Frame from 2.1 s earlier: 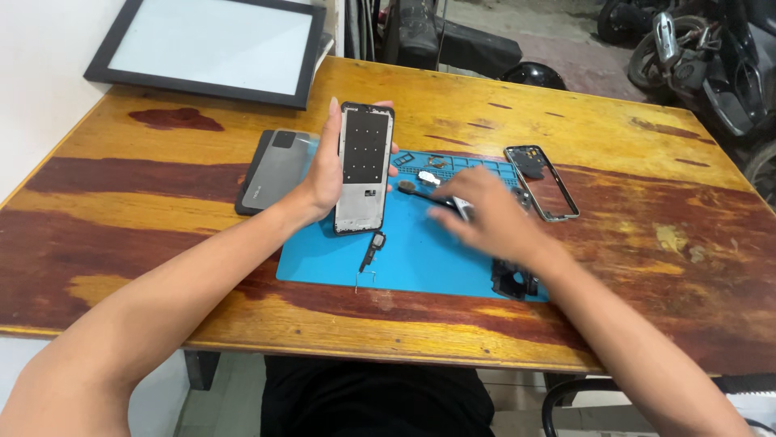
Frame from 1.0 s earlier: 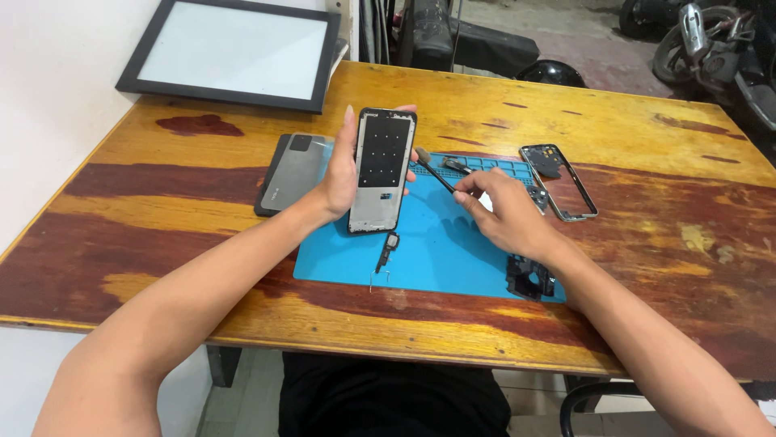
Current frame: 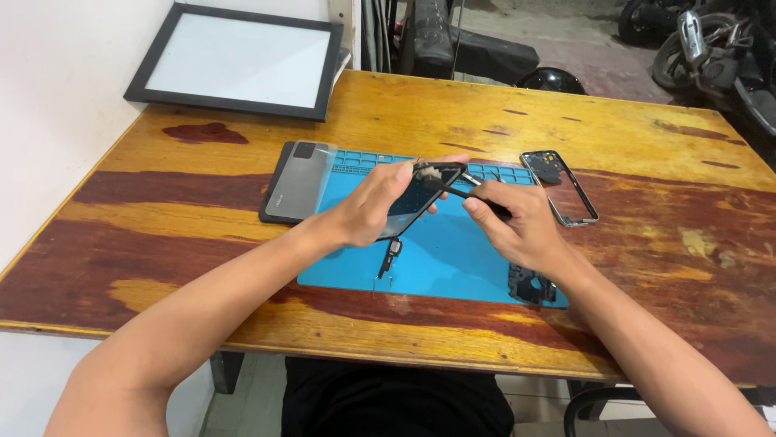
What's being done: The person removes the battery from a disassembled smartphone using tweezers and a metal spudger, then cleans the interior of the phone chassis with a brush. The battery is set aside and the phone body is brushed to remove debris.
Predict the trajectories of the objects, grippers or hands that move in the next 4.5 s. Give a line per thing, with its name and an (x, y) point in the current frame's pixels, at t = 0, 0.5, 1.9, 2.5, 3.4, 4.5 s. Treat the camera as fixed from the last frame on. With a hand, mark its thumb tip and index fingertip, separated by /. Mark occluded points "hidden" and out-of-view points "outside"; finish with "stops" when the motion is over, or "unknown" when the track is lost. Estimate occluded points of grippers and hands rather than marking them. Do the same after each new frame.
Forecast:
opened smartphone chassis: (413, 199) (399, 189) (389, 178) (389, 177) (405, 184) (408, 193)
black cleaning brush: (470, 197) (480, 184) (424, 238) (447, 223) (425, 217) (436, 198)
left hand: (409, 166)/(462, 158) (387, 137)/(442, 133) (353, 113)/(423, 134) (353, 114)/(425, 134) (381, 130)/(443, 143) (386, 149)/(441, 155)
right hand: (468, 202)/(475, 208) (479, 184)/(479, 192) (434, 246)/(437, 238) (454, 229)/(476, 213) (448, 218)/(453, 204) (458, 197)/(467, 186)

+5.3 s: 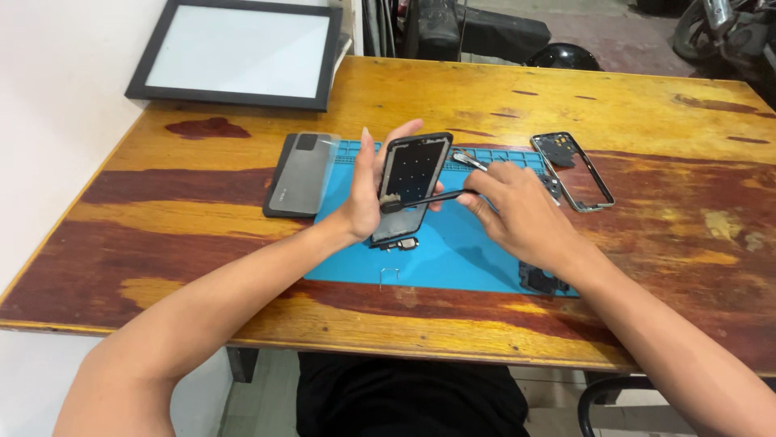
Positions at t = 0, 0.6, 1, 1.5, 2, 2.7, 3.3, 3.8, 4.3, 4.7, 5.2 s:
opened smartphone chassis: (410, 188) (405, 183) (405, 181) (403, 180) (401, 175) (399, 174) (402, 175) (412, 184) (410, 185) (407, 184) (369, 209)
black cleaning brush: (439, 198) (447, 171) (450, 187) (433, 202) (429, 223) (467, 205) (465, 178) (485, 143) (493, 144) (483, 145) (471, 185)
left hand: (361, 131)/(425, 123) (348, 125)/(430, 135) (349, 124)/(431, 149) (352, 120)/(431, 152) (353, 118)/(430, 148) (361, 117)/(434, 159) (362, 121)/(434, 144) (374, 126)/(450, 163) (373, 122)/(449, 162) (372, 116)/(447, 162) (405, 155)/(404, 184)
right hand: (462, 197)/(472, 189) (462, 183)/(474, 181) (460, 193)/(470, 188) (453, 208)/(465, 195) (448, 227)/(456, 213) (478, 205)/(482, 192) (486, 183)/(496, 177) (501, 148)/(509, 148) (503, 148)/(507, 147) (493, 152)/(499, 154) (483, 186)/(504, 192)

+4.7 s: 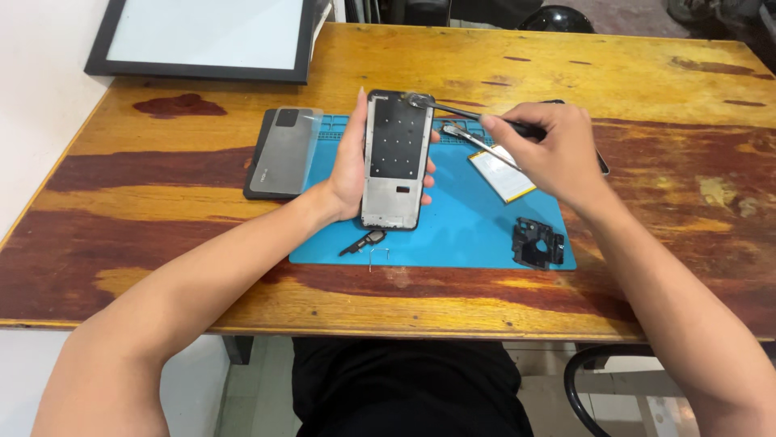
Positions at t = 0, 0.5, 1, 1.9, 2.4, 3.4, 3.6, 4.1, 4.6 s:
opened smartphone chassis: (396, 160) (359, 190) (363, 209) (364, 207) (365, 204) (390, 157) (384, 153) (381, 157) (381, 159)
black cleaning brush: (475, 117) (463, 160) (470, 193) (430, 208) (426, 210) (463, 133) (471, 124) (464, 156) (451, 204)
left hand: (357, 88)/(438, 136) (394, 131)/(395, 162) (413, 190)/(398, 182) (412, 175)/(395, 169) (412, 174)/(397, 167) (382, 101)/(428, 113) (361, 94)/(412, 81) (369, 100)/(410, 83) (364, 102)/(412, 84)
right hand: (486, 123)/(492, 125) (476, 161)/(498, 166) (477, 182)/(504, 194) (436, 211)/(466, 212) (444, 210)/(477, 210) (485, 141)/(488, 145) (488, 137)/(491, 141) (480, 169)/(483, 166) (465, 208)/(471, 201)

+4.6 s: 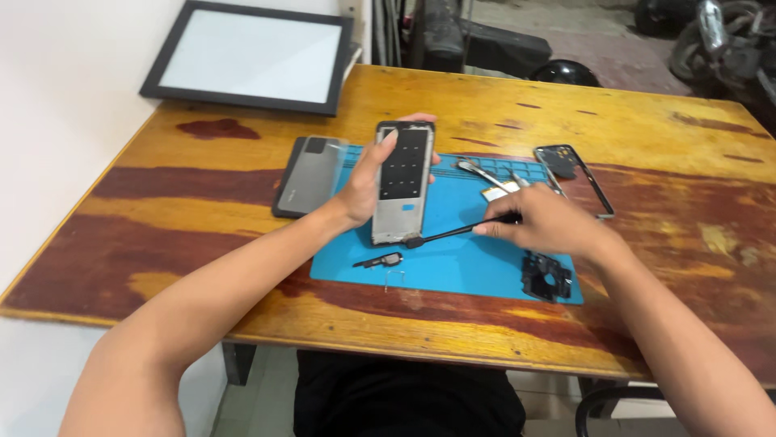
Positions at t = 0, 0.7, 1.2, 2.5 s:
opened smartphone chassis: (401, 183) (400, 180) (399, 180) (403, 151)
black cleaning brush: (463, 229) (432, 241) (431, 240) (458, 190)
left hand: (391, 131)/(434, 118) (385, 121)/(430, 115) (381, 119)/(429, 114) (391, 114)/(386, 80)
right hand: (476, 234)/(481, 228) (451, 248)/(468, 243) (449, 248)/(462, 249) (473, 201)/(488, 196)

